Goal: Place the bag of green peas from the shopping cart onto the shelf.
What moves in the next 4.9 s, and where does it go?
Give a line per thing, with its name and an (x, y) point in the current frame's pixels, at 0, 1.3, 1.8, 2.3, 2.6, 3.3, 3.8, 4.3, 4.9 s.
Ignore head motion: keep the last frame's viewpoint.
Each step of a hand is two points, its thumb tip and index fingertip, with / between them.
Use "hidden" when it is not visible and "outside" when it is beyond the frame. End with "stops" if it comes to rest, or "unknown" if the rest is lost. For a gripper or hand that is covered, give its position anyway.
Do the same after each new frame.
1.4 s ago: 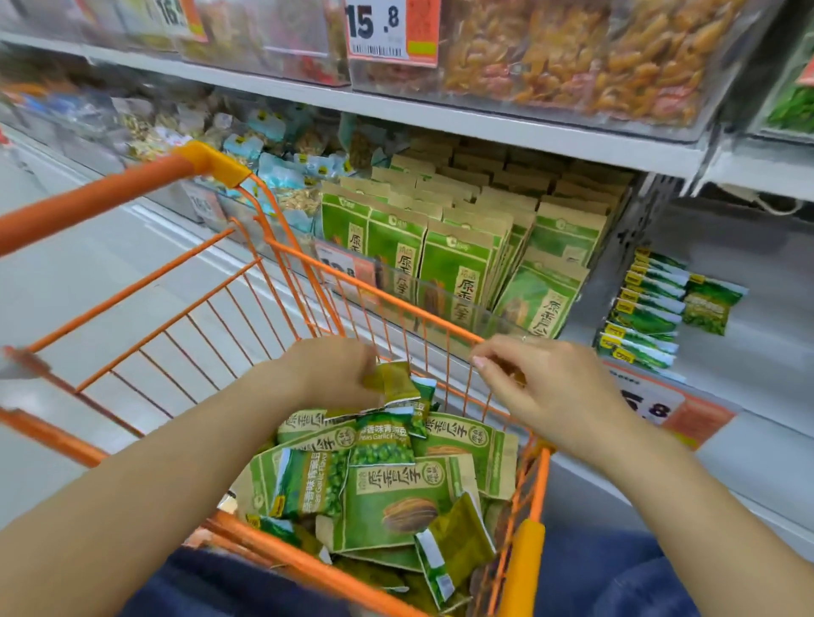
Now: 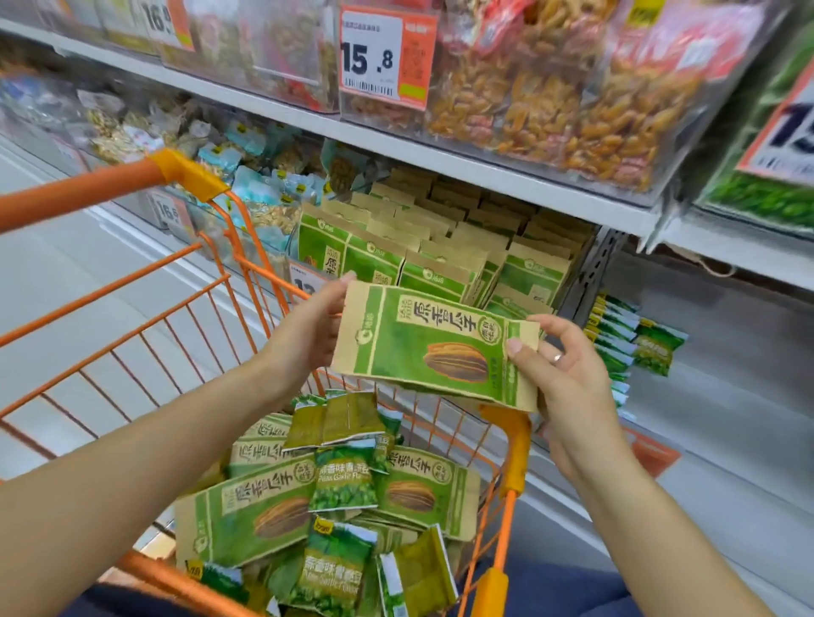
green sunflower seed bag: (436, 346) (499, 334) (497, 339) (510, 326) (503, 333) (506, 339) stops
green sunflower seed bag: (248, 511) (248, 511) (248, 511) (248, 511) (248, 511) (248, 511) (285, 490) (342, 415) (389, 344)
left hand: (358, 279)/(387, 314) (497, 336)/(519, 302) (491, 347)/(523, 300) (506, 318)/(546, 260) (508, 313)/(541, 262) (331, 444)/(285, 433) (283, 490)/(274, 461) (333, 389)/(349, 374) (327, 299)/(332, 318)
right hand: (509, 341)/(524, 320) (616, 314)/(613, 298) (612, 316)/(607, 299) (609, 311)/(601, 293) (606, 309)/(600, 294) (440, 393)/(421, 395) (430, 394)/(411, 393) (385, 399)/(408, 333) (429, 400)/(428, 355)

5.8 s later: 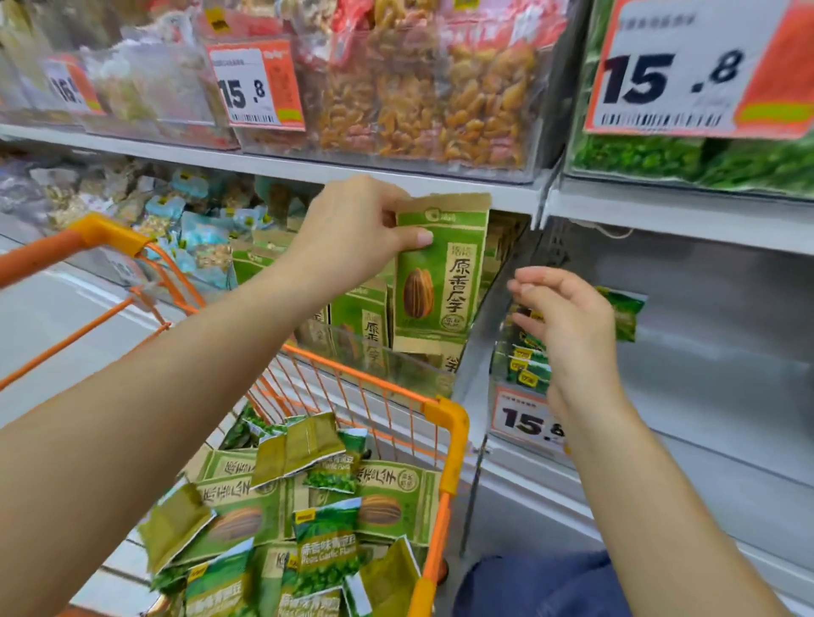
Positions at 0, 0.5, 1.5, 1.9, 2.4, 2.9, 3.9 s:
green sunflower seed bag: (439, 274) (433, 323) (446, 333) (445, 319) (427, 310) stops
green sunflower seed bag: (235, 515) (235, 515) (235, 515) (235, 515) (235, 515) (223, 518) (337, 344)
left hand: (433, 231)/(413, 228) (422, 308)/(423, 262) (434, 342)/(476, 275) (439, 329)/(488, 225) (323, 398)/(307, 390) (231, 523)/(230, 483) (313, 342)/(320, 312)
right hand: (523, 286)/(515, 271) (530, 289)/(521, 271) (526, 287)/(514, 270) (519, 292)/(507, 275) (385, 400)/(374, 400) (379, 403)/(368, 403) (405, 332)/(406, 331)

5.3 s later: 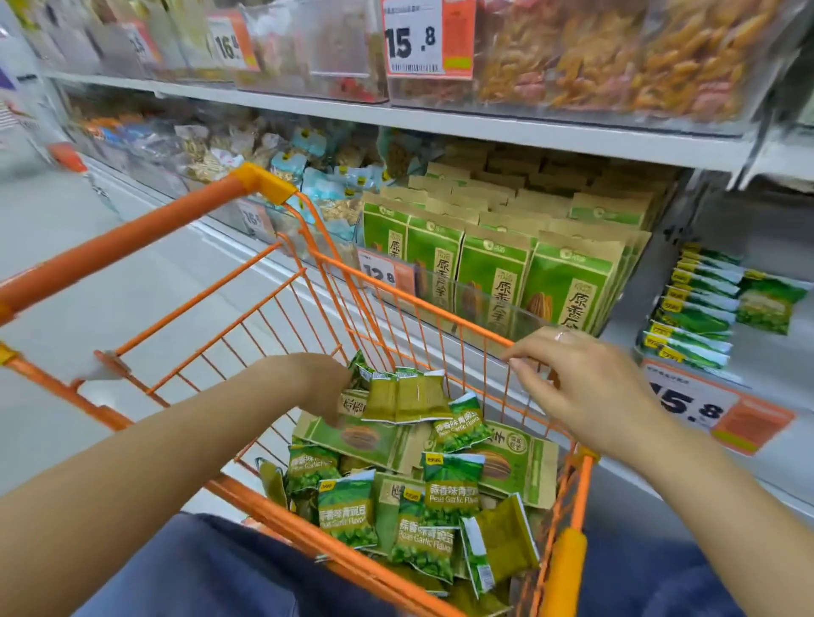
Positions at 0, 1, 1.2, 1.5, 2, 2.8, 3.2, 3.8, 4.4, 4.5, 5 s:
green sunflower seed bag: (356, 430) (320, 376) (420, 386) (481, 349) (534, 232) (568, 290) stops
small green pea bag: (420, 396) (420, 396) (420, 396) (420, 396) (420, 396) (420, 396) (424, 411) (479, 366) (668, 305) (771, 291) (804, 330)
left hand: (341, 423)/(338, 386) (332, 337)/(346, 330) (408, 314)/(419, 279) (428, 220)/(455, 241) (511, 232)/(518, 210) (554, 275)/(543, 241) (428, 444)/(401, 404) (487, 370)/(476, 387) (631, 306)/(621, 296) (645, 301)/(631, 280) (664, 382)/(649, 371)
right hand: (513, 360)/(502, 362) (491, 348)/(476, 340) (466, 366)/(451, 333) (521, 357)/(501, 332) (697, 252)/(688, 257) (595, 311)/(578, 310) (511, 364)/(493, 365) (481, 394)/(471, 335) (669, 309)/(664, 298) (776, 292)/(788, 280) (805, 336)/outside

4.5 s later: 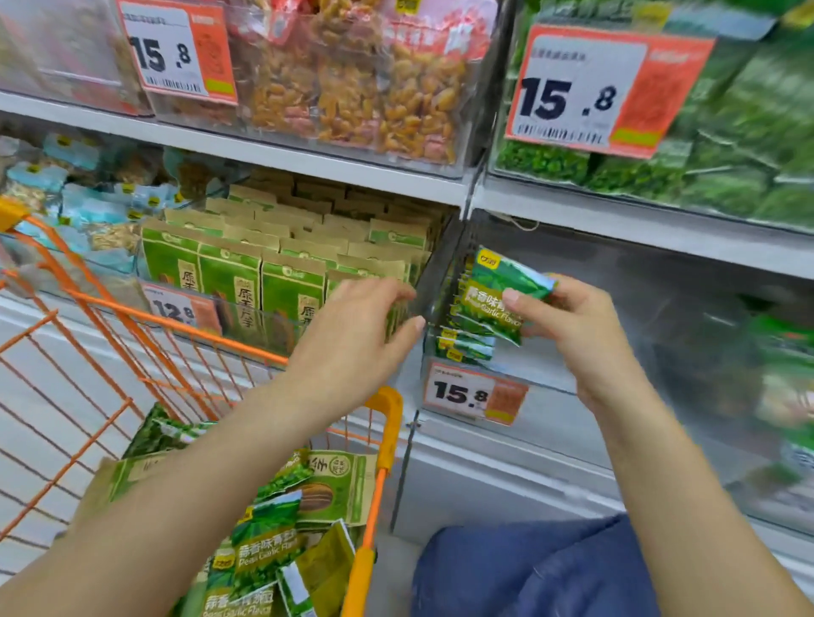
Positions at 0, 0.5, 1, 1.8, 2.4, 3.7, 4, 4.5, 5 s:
small green pea bag: (499, 296) (544, 318) (523, 303) (522, 291) stops
small green pea bag: (266, 539) (266, 539) (266, 539) (266, 539) (266, 539) (548, 324) (515, 313) stops
left hand: (418, 314)/(410, 296) (446, 380)/(440, 371) (438, 374)/(444, 368) (434, 375)/(445, 364) (328, 424)/(320, 421) (415, 374)/(415, 373) (412, 375)/(415, 379) (412, 354)/(415, 343) (291, 495)/(289, 435)
right hand: (500, 297)/(504, 288) (543, 323)/(551, 311) (514, 320)/(541, 298) (507, 308)/(524, 309) (371, 384)/(366, 387) (534, 321)/(545, 315) (518, 306)/(541, 295) (520, 281)/(539, 277) (339, 408)/(334, 396)

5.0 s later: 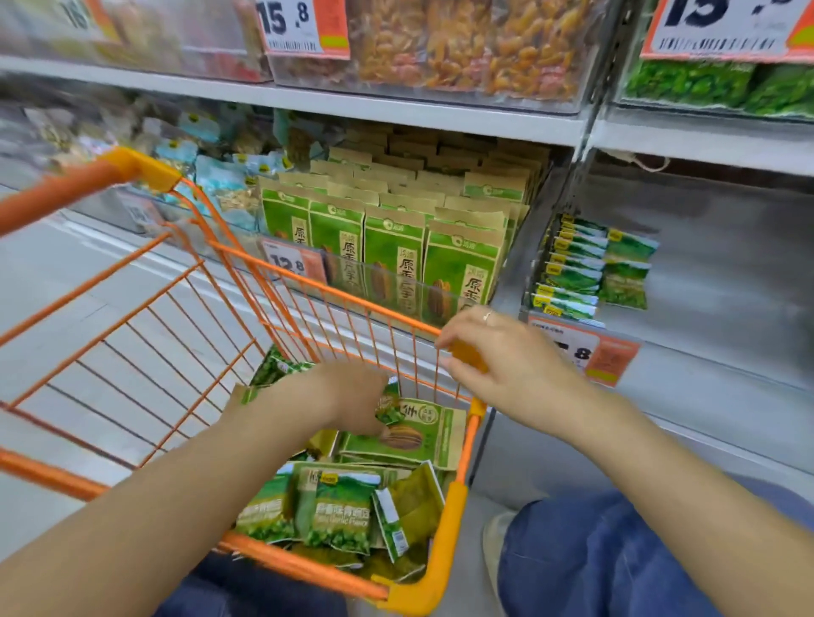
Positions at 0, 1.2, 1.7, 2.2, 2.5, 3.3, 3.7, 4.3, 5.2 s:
small green pea bag: (388, 403) (674, 263) (619, 296) (620, 293) (628, 282) (622, 276) stops
small green pea bag: (408, 510) (408, 510) (408, 510) (408, 510) (408, 510) (408, 510) (408, 510) (410, 510) (445, 305)
left hand: (388, 430)/(384, 380) (521, 315)/(529, 263) (514, 314)/(530, 263) (514, 315)/(531, 263) (512, 315)/(529, 263) (511, 314)/(530, 264) (511, 275)/(524, 269) (422, 492)/(373, 487) (402, 306)/(437, 310)
right hand: (438, 352)/(433, 342) (673, 267)/(675, 263) (609, 292)/(632, 282) (605, 295)/(639, 286) (611, 291)/(648, 279) (604, 282)/(626, 280) (593, 235)/(613, 212) (414, 357)/(405, 362) (460, 319)/(443, 313)

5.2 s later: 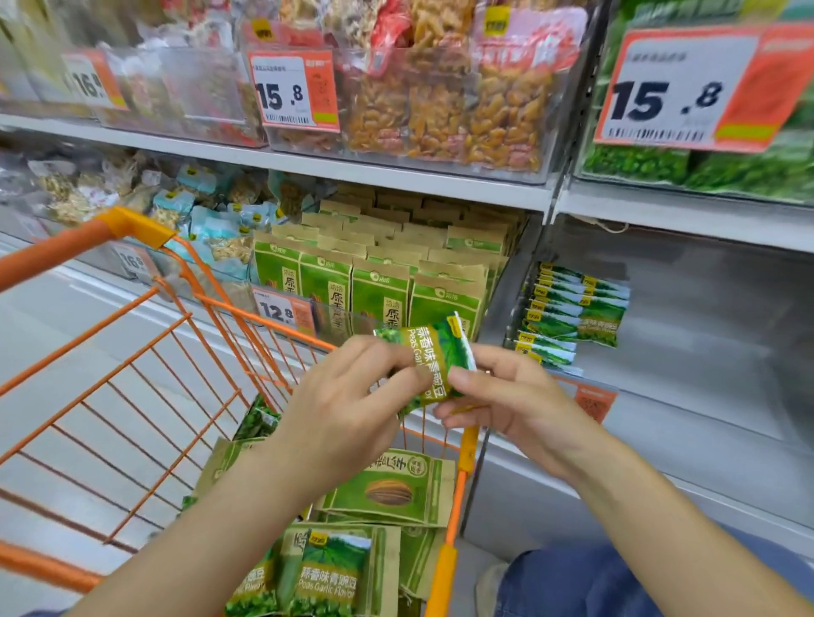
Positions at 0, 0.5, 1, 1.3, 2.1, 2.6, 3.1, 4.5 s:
small green pea bag: (426, 360) (611, 293) (603, 321) (601, 322) (594, 326) (594, 326) (594, 326) hidden
small green pea bag: (327, 575) (327, 575) (327, 575) (327, 575) (327, 575) (326, 582) (464, 349) (596, 332)
left hand: (385, 362)/(419, 366) (508, 356)/(513, 317) (519, 379)/(521, 354) (515, 380)/(520, 354) (466, 358)/(450, 374) (340, 580)/(315, 538) (460, 326)/(458, 313) (483, 346)/(500, 330)
right hand: (441, 375)/(425, 367) (601, 299)/(599, 282) (608, 333)/(618, 312) (587, 327)/(630, 301) (491, 326)/(496, 335) (436, 399)/(430, 405) (460, 360)/(461, 325) (595, 295)/(625, 304)

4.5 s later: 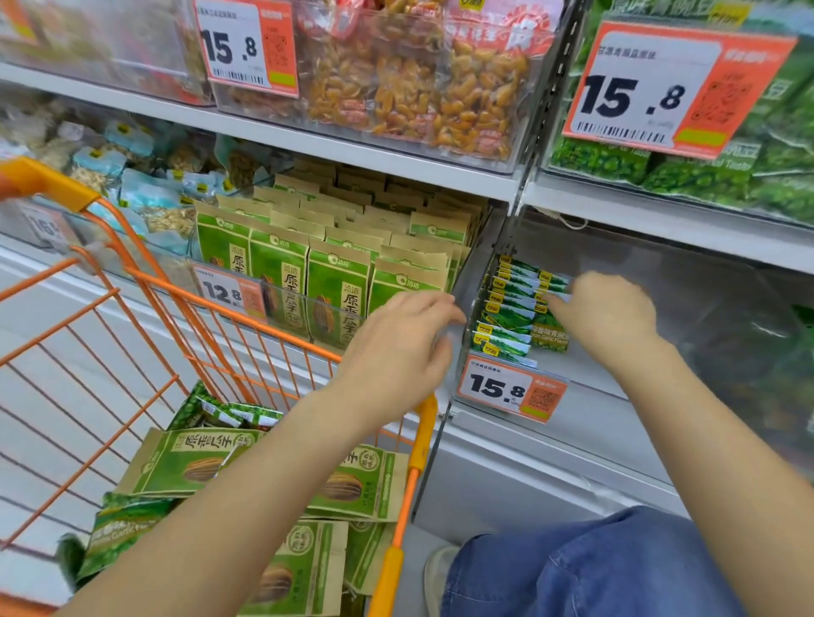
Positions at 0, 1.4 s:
green sunflower seed bag: (299, 569) (321, 336)
left hand: (443, 336)/(460, 320) (305, 294)/(299, 249)
right hand: (550, 289)/(577, 299) (376, 372)/(379, 363)

